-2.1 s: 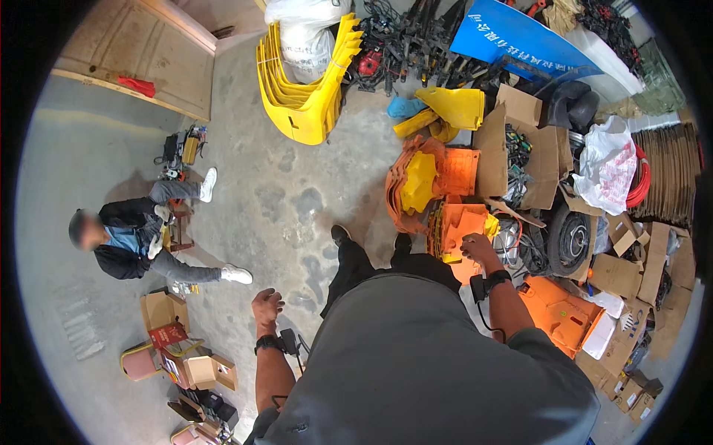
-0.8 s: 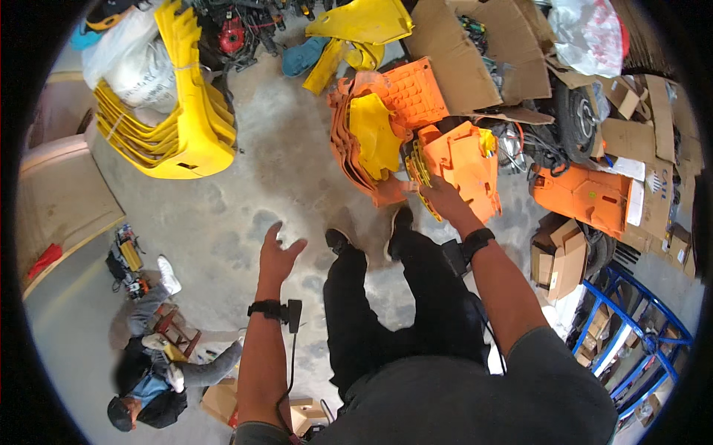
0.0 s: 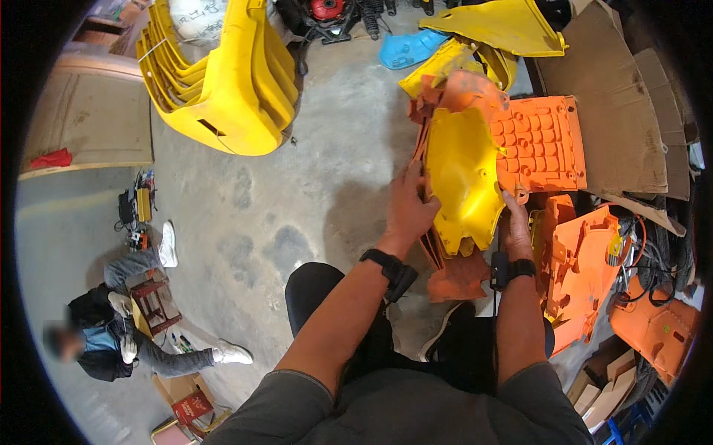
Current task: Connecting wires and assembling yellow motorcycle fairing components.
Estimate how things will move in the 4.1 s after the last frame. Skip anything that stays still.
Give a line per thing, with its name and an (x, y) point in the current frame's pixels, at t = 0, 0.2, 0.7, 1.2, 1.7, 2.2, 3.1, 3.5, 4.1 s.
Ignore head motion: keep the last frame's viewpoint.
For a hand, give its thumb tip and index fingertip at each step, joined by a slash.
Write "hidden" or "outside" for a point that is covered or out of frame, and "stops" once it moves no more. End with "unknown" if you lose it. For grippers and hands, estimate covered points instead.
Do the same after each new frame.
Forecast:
stack of orange and yellow fairing panels: (461, 184) (443, 184) (387, 174) (388, 174) (383, 176) stops
left hand: (438, 200)/(424, 166) (415, 206)/(394, 179) (361, 200)/(347, 176) (359, 187)/(343, 175) (351, 184)/(345, 179) (349, 185)/(345, 181) (352, 190)/(346, 185) (353, 193)/(347, 187) (351, 186)/(341, 181)
right hand: (507, 192)/(500, 184) (491, 190)/(490, 181) (433, 172)/(432, 143) (428, 174)/(426, 148) (426, 175)/(436, 155) (416, 155)/(423, 131) (427, 164)/(424, 145) (430, 166)/(428, 147) (429, 166)/(430, 146)

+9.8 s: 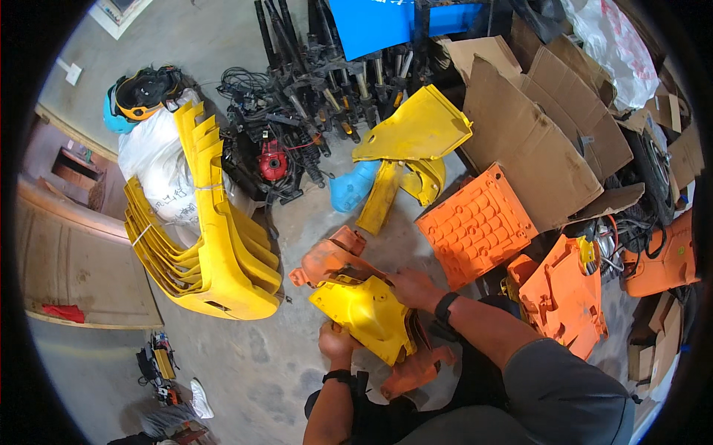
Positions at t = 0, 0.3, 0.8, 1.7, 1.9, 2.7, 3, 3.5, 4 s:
stack of orange and yellow fairing panels: (367, 315) (367, 315) (370, 312) (374, 312) (374, 311) (373, 313) (372, 313) (380, 303) (362, 307)
left hand: (346, 326)/(335, 323) (345, 325)/(334, 322) (348, 322)/(339, 321) (346, 323)/(339, 321) (346, 323)/(338, 322) (347, 323)/(337, 319) (345, 324)/(337, 322) (346, 314)/(343, 311) (326, 308)/(326, 304)
right hand: (393, 289)/(390, 279) (394, 289)/(391, 277) (400, 286)/(395, 277) (401, 285)/(398, 273) (400, 284)/(396, 272) (399, 286)/(397, 274) (399, 286)/(395, 273) (411, 276)/(408, 270) (405, 298)/(394, 289)

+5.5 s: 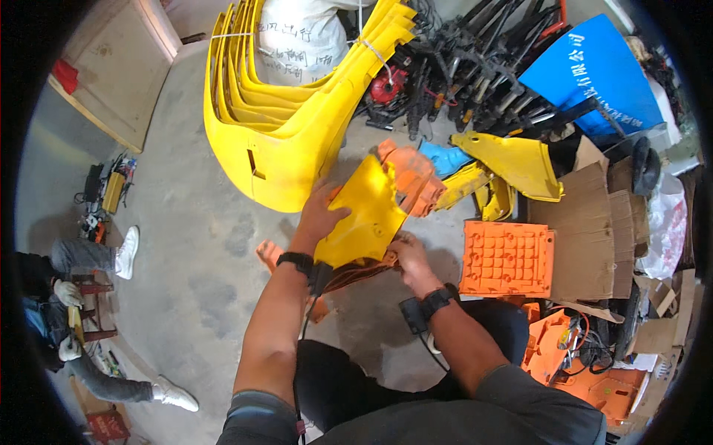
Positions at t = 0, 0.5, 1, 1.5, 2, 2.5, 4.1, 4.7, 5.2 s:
stack of orange and yellow fairing panels: (362, 220) (354, 206) (352, 217) (356, 221) (348, 220) stops
left hand: (346, 212)/(337, 185) (360, 258)/(351, 230) (351, 269)/(353, 256) (374, 267)/(356, 233) (361, 260)/(340, 227) (351, 263)/(342, 228) (365, 263)/(346, 230) (362, 263)/(347, 227) (356, 266)/(345, 228)
right hand: (390, 244)/(390, 235) (387, 228)/(386, 223) (385, 238)/(387, 225) (376, 246)/(380, 226) (444, 129)/(442, 129) (451, 102)/(449, 101) (409, 144)/(404, 141) (406, 146)/(402, 143) (403, 147)/(399, 143)

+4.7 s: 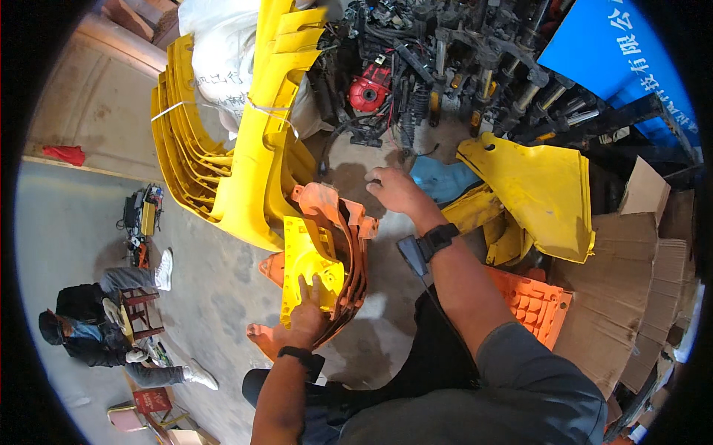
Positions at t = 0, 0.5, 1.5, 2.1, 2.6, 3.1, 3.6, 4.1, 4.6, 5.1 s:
black cable with blue connector: (330, 145) (330, 145) (330, 145) (330, 145) (330, 145) (330, 145) (335, 142) (361, 142) (281, 173) (239, 214)
left hand: (329, 310)/(313, 277) (323, 312)/(312, 277) (327, 311)/(311, 276) (329, 314)/(314, 278) (329, 319)/(314, 281) (324, 319)/(319, 286) (324, 315)/(322, 284) (320, 304)/(317, 274) (318, 301)/(320, 271) (313, 306)/(310, 280)
right hand: (370, 186)/(371, 178) (365, 188)/(366, 179) (368, 190)/(369, 182) (366, 191)/(367, 183) (359, 172)/(362, 157) (348, 153)/(346, 132) (354, 143)/(349, 128) (395, 129)/(388, 121) (317, 198)/(302, 176) (291, 240)/(271, 218)

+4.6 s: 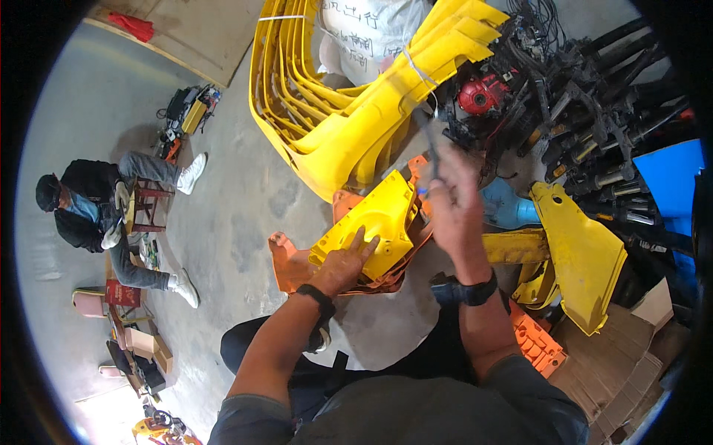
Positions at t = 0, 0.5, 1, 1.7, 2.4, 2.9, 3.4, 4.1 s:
stack of orange and yellow fairing panels: (368, 231) (360, 232) (361, 236) (349, 255) stops
black cable with blue connector: (430, 145) (367, 161) (354, 154) (285, 180) hidden hidden hidden hidden
left hand: (361, 267)/(378, 240) (352, 269)/(361, 244) (343, 272)/(353, 242) (312, 258)/(322, 239) unknown
right hand: (443, 183)/(442, 156) (403, 210)/(395, 180) (407, 212)/(398, 181) (344, 267)/(338, 229) unknown

